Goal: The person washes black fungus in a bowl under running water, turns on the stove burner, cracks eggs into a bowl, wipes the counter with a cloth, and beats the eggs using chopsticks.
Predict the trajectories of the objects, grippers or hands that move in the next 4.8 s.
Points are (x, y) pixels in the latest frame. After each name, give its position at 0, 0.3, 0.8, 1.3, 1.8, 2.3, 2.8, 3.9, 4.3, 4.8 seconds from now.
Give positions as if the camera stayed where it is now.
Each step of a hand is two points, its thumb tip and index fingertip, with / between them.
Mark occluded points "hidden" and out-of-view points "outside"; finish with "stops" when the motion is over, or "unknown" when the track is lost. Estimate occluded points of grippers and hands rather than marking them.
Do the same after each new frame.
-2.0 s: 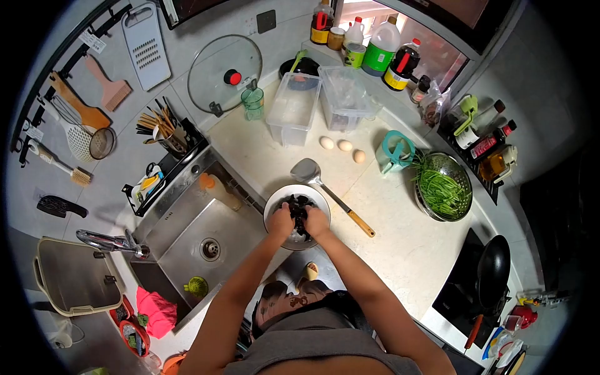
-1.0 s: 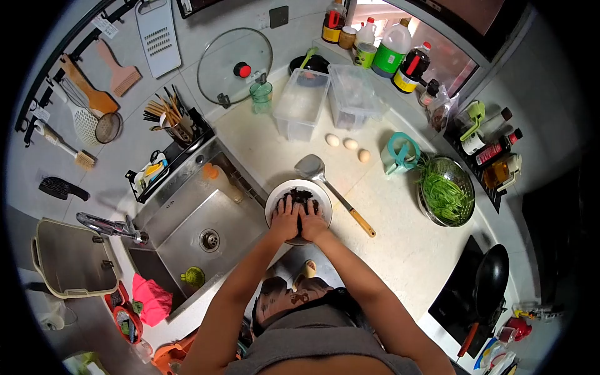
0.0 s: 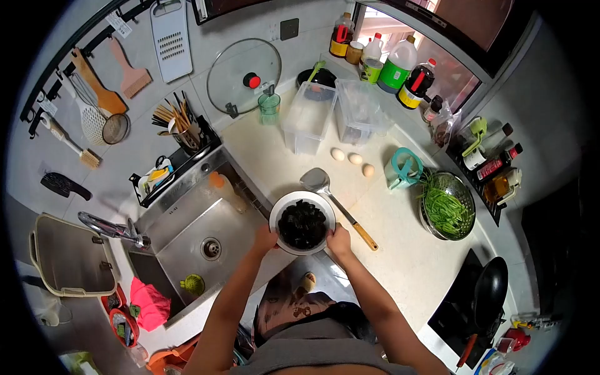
large white bowl: (302, 223) (288, 203) (267, 163) stops
black fungus: (302, 225) (289, 206) (268, 166) stops
dish drawer with black front: hidden hidden hidden hidden hidden hidden hidden (431, 364) (429, 373) outside
left hand: (277, 229)/(278, 230) (265, 215)/(267, 213) (251, 179)/(253, 178) (256, 175)/(246, 172) (308, 209)/(307, 210) (377, 267)/(387, 253) (417, 314)/(424, 311) (418, 337)/(423, 336) (411, 353)/(417, 351) (397, 361)/(395, 358)
right hand: (330, 228)/(335, 229) (322, 210)/(317, 214) (320, 223)/(319, 222) (327, 218)/(322, 226) (346, 236)/(345, 238) (400, 281)/(413, 276) (423, 341)/(420, 341) (415, 349)/(412, 343) (406, 361)/(400, 358) outside

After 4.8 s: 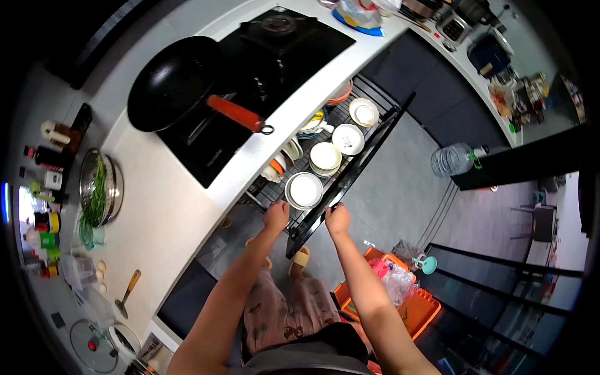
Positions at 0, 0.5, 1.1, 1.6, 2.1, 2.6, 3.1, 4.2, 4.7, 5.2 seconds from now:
dish drawer with black front: (349, 172) (364, 182) (348, 185) (295, 170) (218, 199) hidden hidden hidden hidden hidden
small white and yellow bowl: (305, 189) (318, 200) (259, 212) (178, 235) (139, 244) (122, 256) stops
black wok with red handle: (175, 83) (175, 83) (175, 83) (175, 83) (175, 83) (175, 83) (175, 83) (158, 78) stops
left hand: (288, 204)/(284, 206) (304, 204)/(301, 206) (249, 226)/(251, 229) (178, 254)/(186, 256) (138, 261)/(144, 264) (127, 267)/(134, 270) (110, 238)/(108, 240) (176, 105)/(185, 113) (163, 100)/(170, 109) (176, 94)/(185, 101)
right hand: (327, 208)/(335, 210) (341, 221)/(348, 222) (333, 210)/(339, 210) (272, 194)/(285, 175) (151, 244)/(148, 234) (119, 255)/(112, 250) (125, 222)/(118, 213) (250, 92)/(260, 95) (257, 89)/(257, 85) (263, 89)/(257, 84)

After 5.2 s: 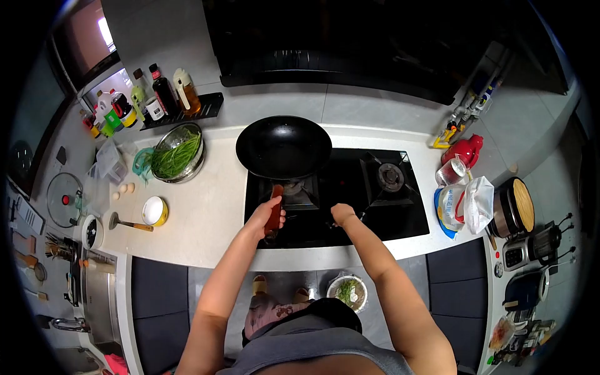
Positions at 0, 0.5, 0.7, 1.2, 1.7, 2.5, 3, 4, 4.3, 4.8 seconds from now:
black wok with red handle: (283, 148) (284, 148) (284, 149) (283, 148) (285, 160) stops
black stove knob: (337, 215) (337, 214) (337, 214) (338, 215) (331, 222) (314, 238) hidden hidden hidden hidden
left hand: (280, 196)/(280, 205) (281, 198)/(282, 207) (281, 198)/(282, 207) (282, 198)/(282, 206) (295, 222)/(296, 229) (240, 235)/(249, 237) (142, 273)/(146, 270) (115, 203)/(114, 199) (124, 191)/(123, 183) (121, 189)/(123, 185)
right hand: (337, 224)/(337, 216) (337, 224)/(336, 216) (337, 225)/(336, 216) (338, 225)/(337, 216) (316, 218)/(319, 226) (235, 233)/(241, 233) (143, 264)/(147, 263) (126, 204)/(127, 199) (128, 192)/(126, 182) (123, 192)/(127, 185)

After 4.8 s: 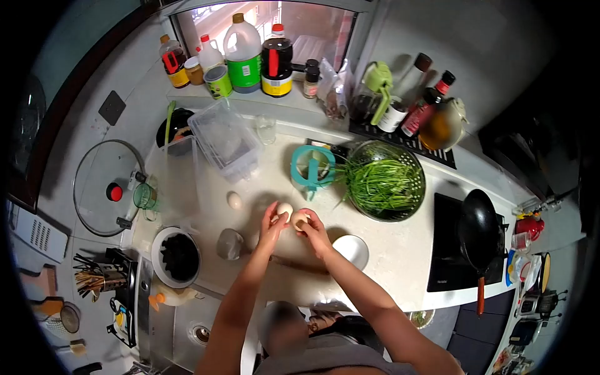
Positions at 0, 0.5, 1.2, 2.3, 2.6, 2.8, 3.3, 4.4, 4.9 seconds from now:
egg: (284, 210) (334, 241) (338, 257) (341, 260) (339, 262) (340, 261) (346, 263) (388, 266) (381, 257)
egg: (299, 219) (373, 238) (358, 250) (355, 253) (354, 256) (355, 252) (355, 249) hidden hidden
left hand: (285, 214)/(278, 202) (330, 246)/(329, 238) (340, 248)/(339, 244) (346, 262)/(352, 250) (343, 265)/(348, 253) (348, 262)/(349, 249) (360, 265)/(354, 245) (372, 263)/(368, 253) (359, 262)/(357, 251)
right hand: (298, 223)/(300, 211) (373, 243)/(379, 234) (368, 247)/(362, 246) (368, 260)/(364, 248) (366, 261)/(362, 253) (365, 257)/(364, 249) (365, 256)/(361, 250) (383, 271)/(394, 260) (378, 260)/(385, 254)

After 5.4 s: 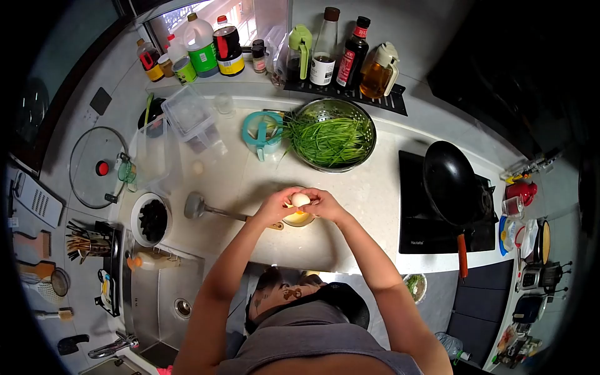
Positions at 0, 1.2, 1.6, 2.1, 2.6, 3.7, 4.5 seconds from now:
egg: (198, 168) (198, 168) (198, 168) (224, 160) (392, 252) (369, 252) (329, 212)
egg: (300, 200) (313, 216) (307, 212) (312, 218) (396, 278) hidden hidden
egg: hidden (305, 203) (304, 196) (315, 201) (405, 268) hidden hidden
left hand: (296, 210)/(301, 192) (305, 212)/(303, 190) (210, 173)/(205, 166) (232, 162)/(225, 150) (394, 260)/(398, 245) (376, 253)/(370, 245) (296, 217)/(296, 207)
right hand: (302, 208)/(300, 195) (307, 200)/(305, 200) (304, 197)/(304, 195) (318, 201)/(316, 201) (408, 269)/(404, 267) (369, 264)/(375, 247) (327, 212)/(328, 205)

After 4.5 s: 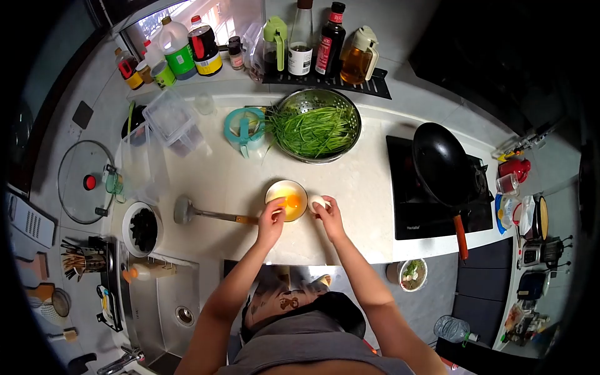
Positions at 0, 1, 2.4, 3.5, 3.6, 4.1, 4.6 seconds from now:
egg: (319, 203) (288, 196) (432, 289) hidden hidden hidden hidden
left hand: (285, 212)/(284, 201) (277, 202)/(288, 191) (408, 279)/(415, 269) outside outside outside outside
right hand: (316, 204)/(317, 197) (300, 204)/(295, 189) (436, 292)/(429, 288) (196, 351)/(196, 351) (188, 360)/(189, 359) outside outside

